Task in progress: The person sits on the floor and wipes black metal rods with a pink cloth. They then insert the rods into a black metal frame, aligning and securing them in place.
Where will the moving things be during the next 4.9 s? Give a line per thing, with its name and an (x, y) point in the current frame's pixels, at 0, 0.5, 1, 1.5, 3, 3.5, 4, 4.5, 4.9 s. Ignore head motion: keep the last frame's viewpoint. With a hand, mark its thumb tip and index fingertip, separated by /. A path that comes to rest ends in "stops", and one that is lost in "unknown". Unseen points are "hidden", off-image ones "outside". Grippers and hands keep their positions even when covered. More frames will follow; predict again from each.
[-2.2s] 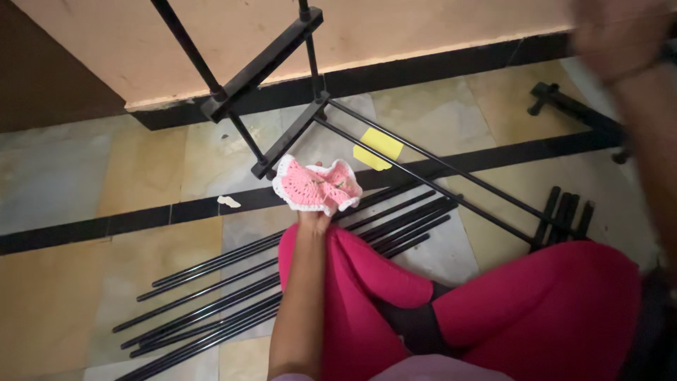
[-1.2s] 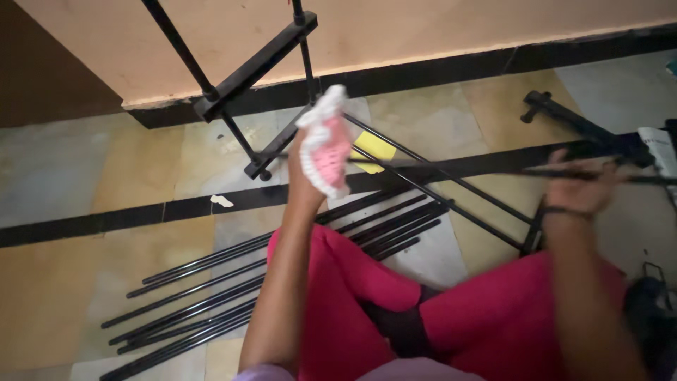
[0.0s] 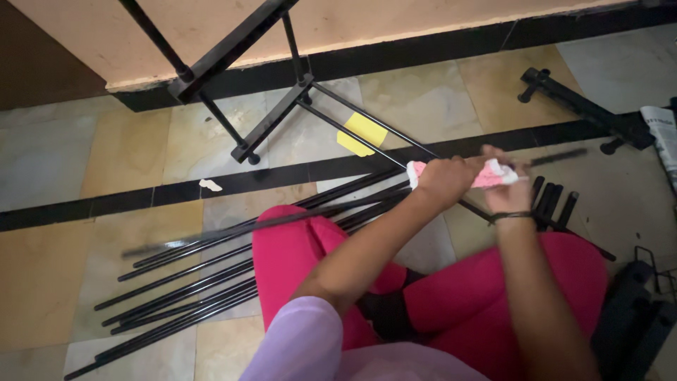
pink crocheted cloth with white edge: (465, 174) (355, 180) (365, 167) (303, 170) (186, 226) (181, 265) (222, 248) (231, 232) (318, 170)
long black metal rod: (365, 201) (463, 184) (443, 165) (486, 166) (222, 193) (174, 255) (222, 240) (255, 229) (255, 229)
left hand: (465, 176)/(474, 161) (359, 184)/(372, 165) (366, 173)/(374, 156) (309, 179)/(310, 154) (215, 210)/(206, 199) (202, 250)/(197, 240) (250, 239)/(241, 226) (258, 214)/(253, 212) (330, 169)/(327, 159)
right hand: (528, 155)/(506, 153) (643, 172)/(624, 179) (506, 157)/(498, 155) (583, 156)/(572, 153) (444, 176)/(437, 173) (440, 183)/(433, 184) (429, 191)/(426, 190) (426, 194)/(423, 193) (425, 196)/(423, 195)

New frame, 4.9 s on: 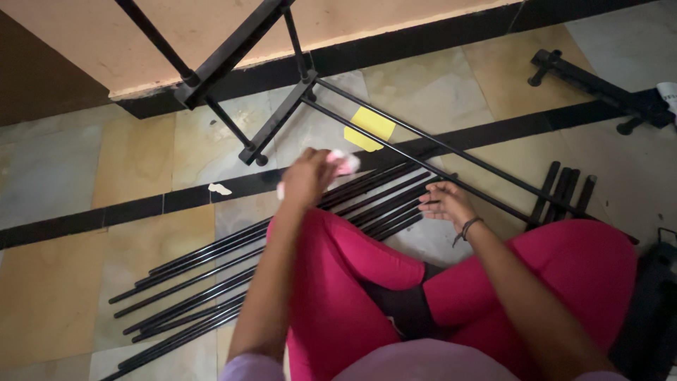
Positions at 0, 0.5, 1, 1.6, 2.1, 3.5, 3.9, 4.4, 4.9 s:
pink crocheted cloth with white edge: (323, 170) (345, 192) (353, 197) (350, 202) stops
long black metal rod: (435, 171) (435, 171) (435, 171) (435, 171) (435, 171) (433, 169) (423, 161) (424, 168) (418, 161)
left hand: (335, 170)/(330, 159) (368, 199)/(361, 185) (369, 181)/(359, 181) (351, 157)/(338, 143) (336, 123)/(324, 118) (219, 116)/(232, 121) stops
right hand: (432, 190)/(430, 189) (426, 195)/(417, 189) (418, 201)/(415, 188) (405, 206)/(414, 177) (383, 167)/(385, 142) (378, 138)/(394, 153) (368, 148)/(369, 128) (353, 133)/(371, 137) (356, 124)/(367, 140)

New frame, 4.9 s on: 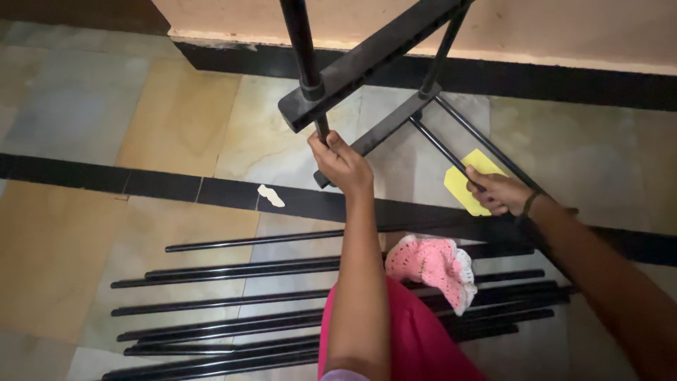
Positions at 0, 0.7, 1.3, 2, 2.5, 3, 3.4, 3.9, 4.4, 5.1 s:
long black metal rod: (531, 237) (527, 227) (527, 236) (527, 237) (528, 242) (529, 234) (528, 238) (529, 235) (528, 246) (523, 252)
right hand: (471, 169)/(477, 192) (454, 167)/(469, 177) (454, 182)/(467, 173) (463, 163)/(473, 185) (453, 183)/(470, 175) (462, 168)/(467, 185) (460, 182)/(472, 175) (463, 167)/(475, 190) (456, 183)/(473, 184) (463, 186)/(474, 188)

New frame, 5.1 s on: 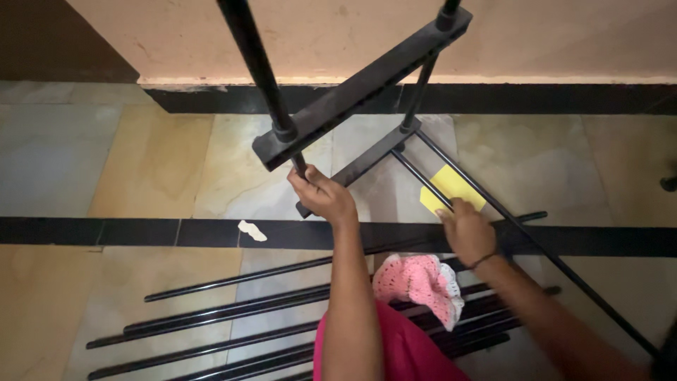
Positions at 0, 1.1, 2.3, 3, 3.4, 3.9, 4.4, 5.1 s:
pink crocheted cloth with white edge: (419, 285) (419, 285) (419, 285) (419, 285) (433, 286) (479, 312) (472, 280) (483, 259)
long black metal rod: (506, 266) (513, 270) (561, 316) (584, 329) (599, 346) (617, 356) (614, 358) (598, 345)
left hand: (307, 169)/(311, 169) (304, 168)/(307, 168) (327, 162)/(301, 159) (354, 194)/(313, 194) (406, 259)/(392, 246) (401, 255)/(432, 253) (414, 247)/(444, 236) (455, 233)/(466, 218)
right hand: (440, 207)/(451, 207) (457, 219)/(463, 216) (519, 284)/(518, 290) (532, 295)/(530, 285) (540, 301)/(537, 292) (551, 309)/(552, 298) (548, 313)/(549, 299) (543, 314)/(545, 308)

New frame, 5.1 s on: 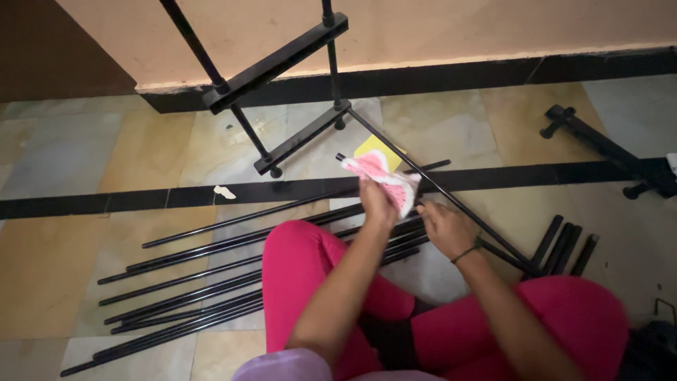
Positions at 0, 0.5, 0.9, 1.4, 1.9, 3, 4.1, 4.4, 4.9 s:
pink crocheted cloth with white edge: (381, 180) (326, 143) (314, 162) (332, 179) (287, 143) (395, 216) (353, 197) (387, 193) (336, 189)
long black metal rod: (465, 234) (444, 218) (505, 199) (676, 92) (559, 143) (371, 218) (388, 199) (418, 192) (479, 192)
left hand: (369, 170)/(377, 160) (295, 133)/(315, 134) (289, 154)/(315, 146) (314, 169)/(328, 162) (282, 139)/(287, 127) (409, 223)/(383, 209) (351, 203)/(338, 189) (383, 201)/(373, 189) (327, 197)/(325, 183)
right hand: (423, 213)/(426, 210) (422, 212)/(427, 203) (453, 173)/(457, 160) (567, 34)/(565, 36) (647, 122)/(608, 111) (599, 199)/(564, 208) (609, 196)/(567, 198) (478, 196)/(468, 186) (540, 188)/(536, 185)

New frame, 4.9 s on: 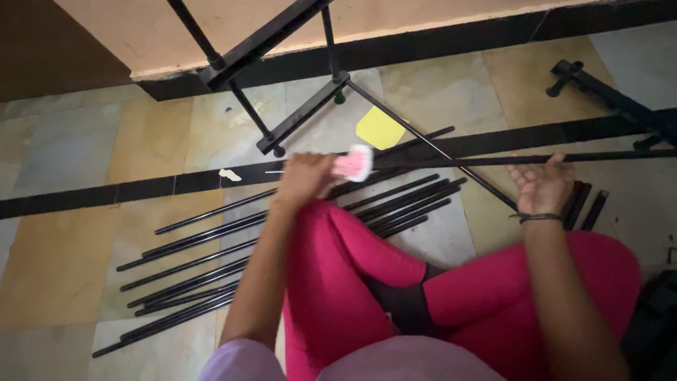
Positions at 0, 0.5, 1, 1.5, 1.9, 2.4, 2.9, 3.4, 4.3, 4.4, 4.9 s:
pink crocheted cloth with white edge: (344, 166) (274, 148) (365, 184) (231, 200) (233, 231) (251, 219) (371, 182) (370, 195) stops
long black metal rod: (492, 161) (517, 163) (419, 177) (267, 188) (228, 237) (265, 226) (272, 225) stops
left hand: (335, 176)/(332, 161) (282, 176)/(268, 148) (371, 181)/(380, 170) (239, 203)/(240, 191) (236, 233)/(242, 219) (259, 210)/(251, 208) (377, 177)/(372, 173) (434, 232)/(451, 192) (422, 214)/(428, 180) (422, 214)/(428, 182) (423, 218)/(428, 189)
right hand: (557, 153)/(552, 150) (531, 160)/(536, 157) (460, 175)/(452, 177) (458, 175)/(455, 171) (456, 175)/(451, 173) (485, 163)/(449, 165) (510, 159)/(444, 159) (496, 163)/(435, 168) (456, 179)/(447, 175) (448, 182)/(443, 174) (430, 190)/(439, 176)

